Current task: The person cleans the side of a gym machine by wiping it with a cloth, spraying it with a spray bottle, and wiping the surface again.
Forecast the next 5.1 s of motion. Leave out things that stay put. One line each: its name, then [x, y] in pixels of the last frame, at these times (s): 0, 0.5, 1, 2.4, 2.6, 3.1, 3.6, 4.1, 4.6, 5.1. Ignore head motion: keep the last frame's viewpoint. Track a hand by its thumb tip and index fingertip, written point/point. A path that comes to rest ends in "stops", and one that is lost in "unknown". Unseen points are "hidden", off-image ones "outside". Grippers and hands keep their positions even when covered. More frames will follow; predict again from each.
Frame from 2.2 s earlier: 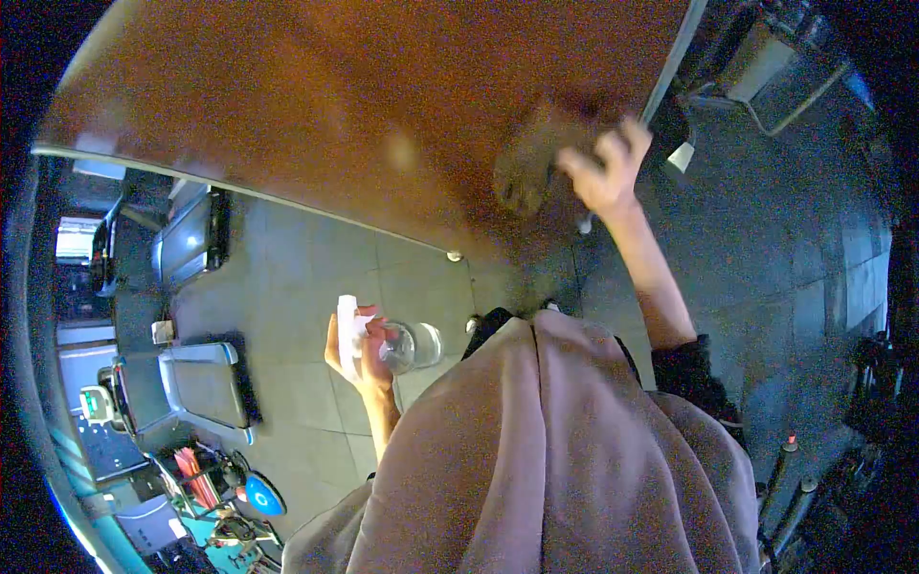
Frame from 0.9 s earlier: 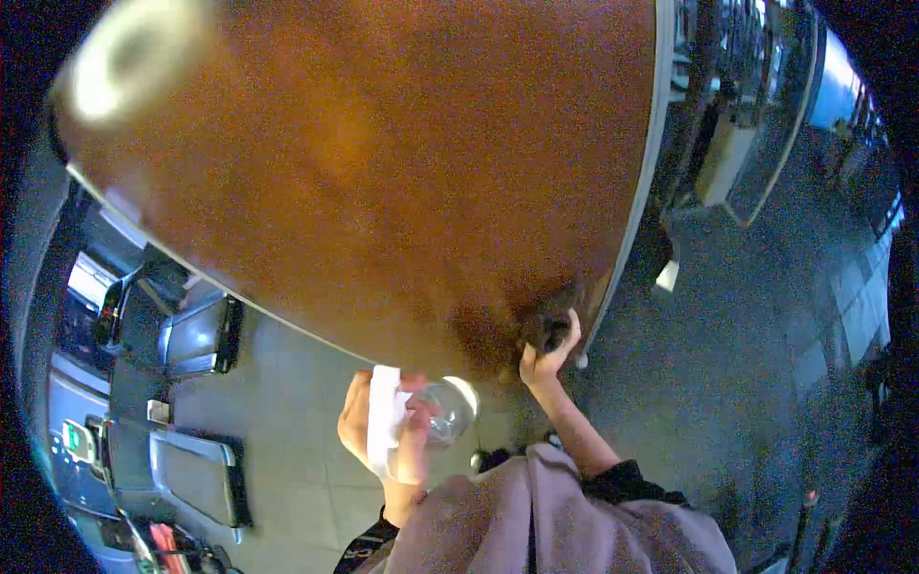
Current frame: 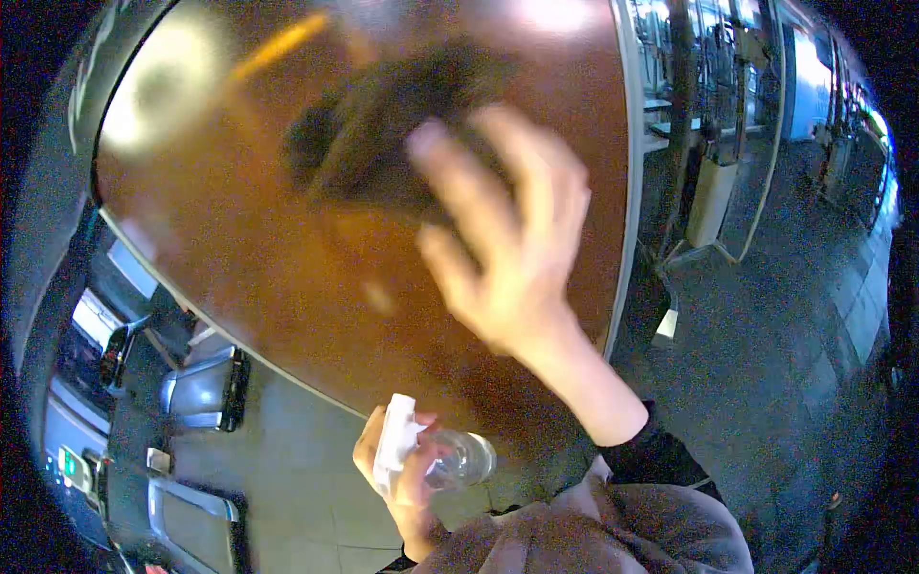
dark brown cleaning cloth: [395, 126] [498, 77] [587, 203] [608, 279] [576, 227] [575, 202] [558, 195] [568, 182] [608, 263] [576, 136]
clear spray bottle with white nozzle: [435, 453] [424, 474] [426, 497] [455, 449] [454, 464] [441, 505] [445, 511] stops
left hand: [431, 444]/[427, 417] [413, 462]/[409, 440] [415, 480]/[414, 460] [447, 426]/[450, 409] [447, 444]/[450, 427] [440, 485]/[439, 474] [445, 496]/[437, 476] [441, 494]/[437, 478] [440, 498]/[440, 488] [444, 497]/[445, 488]
right hand: [460, 236]/[465, 156] [499, 177]/[525, 109] [579, 220]/[604, 189] [602, 288]/[610, 266] [567, 244]/[592, 212] [572, 220]/[595, 189] [550, 238]/[570, 202] [564, 238]/[584, 212] [603, 265]/[617, 250] [579, 153]/[598, 129]

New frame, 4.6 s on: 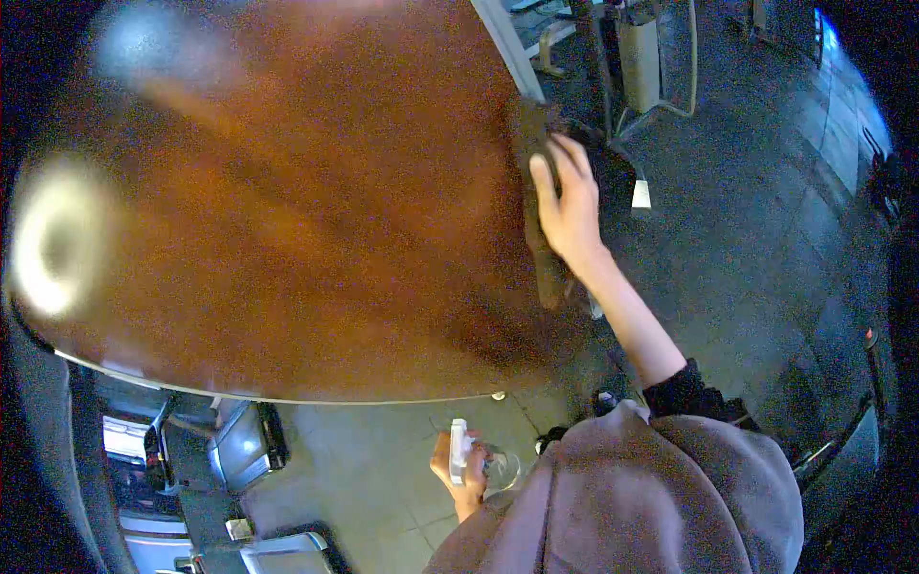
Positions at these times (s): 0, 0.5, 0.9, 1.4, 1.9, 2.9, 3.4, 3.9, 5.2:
dark brown cleaning cloth: [537, 165] [438, 59] [475, 203] [304, 297] [346, 94] [238, 317] [181, 294] [97, 253] [144, 340]
clear spray bottle with white nozzle: [484, 462] [482, 464] [482, 460] [469, 458] [286, 464] [397, 472] [408, 485] stops
left hand: [472, 447]/[469, 437] [474, 445]/[472, 436] [475, 441]/[469, 436] [465, 448]/[462, 436] [280, 465]/[272, 427] [391, 458]/[393, 446] [403, 472]/[405, 462] stops
right hand: [532, 169]/[542, 150] [446, 75]/[460, 43] [481, 219]/[475, 186] [357, 304]/[306, 289] [335, 104]/[373, 39] [295, 345]/[236, 331] [250, 323]/[189, 319] [149, 277]/[100, 260] [177, 357]/[150, 347]

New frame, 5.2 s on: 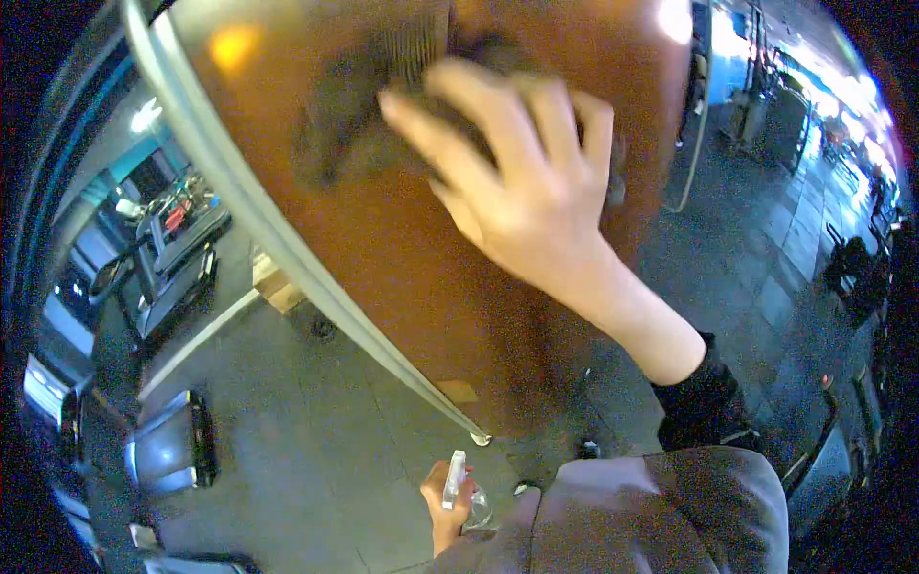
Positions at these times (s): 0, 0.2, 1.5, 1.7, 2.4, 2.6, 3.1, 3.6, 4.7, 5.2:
dark brown cleaning cloth: [402, 108] [496, 178] [624, 40] outside outside [391, 258] outside [709, 50] [689, 37] [683, 113]
clear spray bottle with white nozzle: [465, 494] [468, 499] [370, 300] [400, 344] [474, 488] [477, 496] [433, 519] [470, 493] [511, 449] [465, 479]
left hand: [466, 481]/[462, 469] [467, 487]/[461, 477] [343, 253]/[348, 214] [383, 313]/[378, 281] [477, 476]/[474, 469] [478, 486]/[476, 477] [433, 502]/[430, 501] [463, 476]/[463, 472] [516, 434]/[508, 426] [466, 465]/[463, 464]
right hand: [447, 161]/[411, 121] [543, 208]/[514, 168] [630, 21]/outside outside [403, 26]/outside [384, 304]/[358, 270] outside [708, 13]/[707, 19] [693, 11]/[689, 12] [688, 97]/[695, 92]

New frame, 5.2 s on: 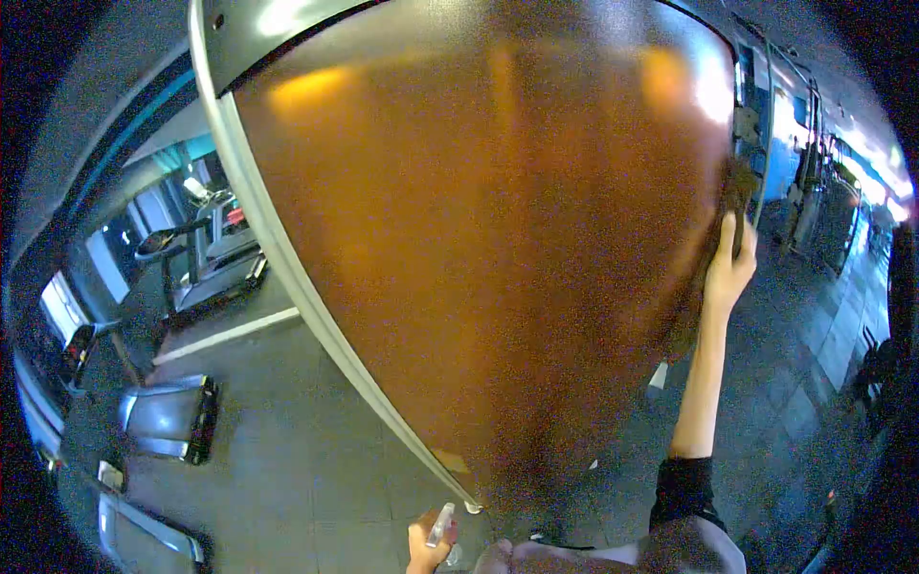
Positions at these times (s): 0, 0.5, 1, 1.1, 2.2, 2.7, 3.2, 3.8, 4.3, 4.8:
dark brown cleaning cloth: [718, 237] [412, 365] [521, 345] [563, 204] [671, 265] [695, 289] [705, 245] [508, 443] [654, 353] [536, 280]
clear spray bottle with white nozzle: [445, 535] [443, 542] [423, 550] [419, 548] [461, 538] [482, 524] [508, 526] [475, 563] outside outside
left hand: [450, 524]/[448, 522] [453, 537]/[455, 531] [431, 544]/[431, 536] [429, 542]/[428, 535] [473, 535]/[473, 525] [493, 520]/[492, 513] [519, 526]/[519, 514] [483, 559]/[483, 550] outside outside
right hand: [725, 222]/[733, 215] [398, 392]/[386, 369] [545, 367]/[535, 345] [553, 255]/[558, 211] [659, 289]/[689, 260] [692, 284]/[697, 277] [699, 242]/[716, 235] [509, 463]/[485, 455] [656, 340]/[660, 341] [526, 287]/[553, 233]

